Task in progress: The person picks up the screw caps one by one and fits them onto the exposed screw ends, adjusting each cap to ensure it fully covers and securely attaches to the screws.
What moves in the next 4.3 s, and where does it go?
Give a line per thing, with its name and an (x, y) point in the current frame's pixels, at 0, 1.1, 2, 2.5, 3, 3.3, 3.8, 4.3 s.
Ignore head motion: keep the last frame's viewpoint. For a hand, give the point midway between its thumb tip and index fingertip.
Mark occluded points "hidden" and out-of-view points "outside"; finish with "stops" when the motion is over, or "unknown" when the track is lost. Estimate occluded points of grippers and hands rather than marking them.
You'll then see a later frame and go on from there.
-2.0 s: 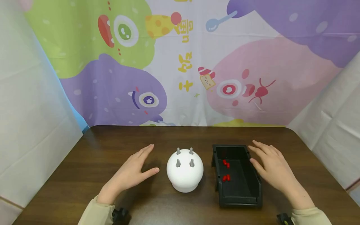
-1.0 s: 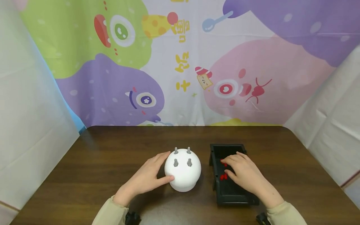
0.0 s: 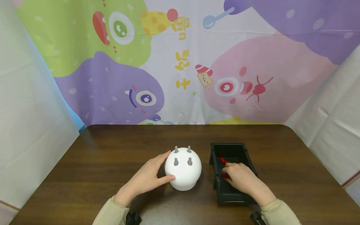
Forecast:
small red screw cap: (224, 177) hidden (228, 171) (228, 168) (226, 166) (224, 164) (221, 162) (215, 159)
right hand: (221, 174) (222, 174) (222, 171) (221, 169) (219, 165) (218, 164) (214, 161) (209, 156)

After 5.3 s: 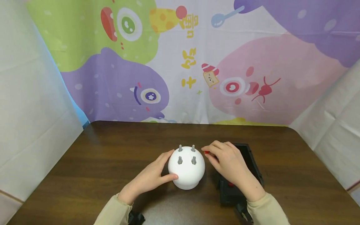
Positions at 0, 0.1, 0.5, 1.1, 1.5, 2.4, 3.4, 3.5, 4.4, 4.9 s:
small red screw cap: (207, 153) (206, 152) (202, 152) (197, 150) (194, 150) (188, 148) (182, 145) (182, 145) (180, 144) (179, 144)
right hand: (201, 150) (201, 150) (197, 149) (191, 149) (189, 149) (184, 145) (180, 142) (179, 142) (177, 142) (176, 141)

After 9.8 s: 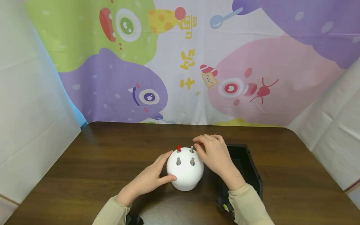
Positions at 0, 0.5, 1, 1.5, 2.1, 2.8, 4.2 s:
right hand: (192, 141) (204, 140) (213, 148) (217, 155) (222, 166) (226, 177) (227, 180)

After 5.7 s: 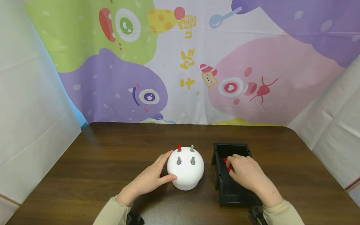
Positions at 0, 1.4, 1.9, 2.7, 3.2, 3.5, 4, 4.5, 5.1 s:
small red screw cap: (229, 169) (227, 161) (218, 156) (201, 147) (198, 145) (196, 143) (195, 143) stops
right hand: (226, 166) (221, 160) (212, 155) (196, 147) (194, 143) (193, 143) (191, 142) stops

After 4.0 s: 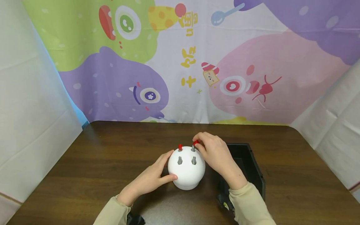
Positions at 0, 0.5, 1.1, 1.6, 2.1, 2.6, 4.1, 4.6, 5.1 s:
right hand: (192, 142) (191, 142) (190, 143) (190, 143) (190, 144) (190, 145) (194, 142) (202, 141) (213, 140)

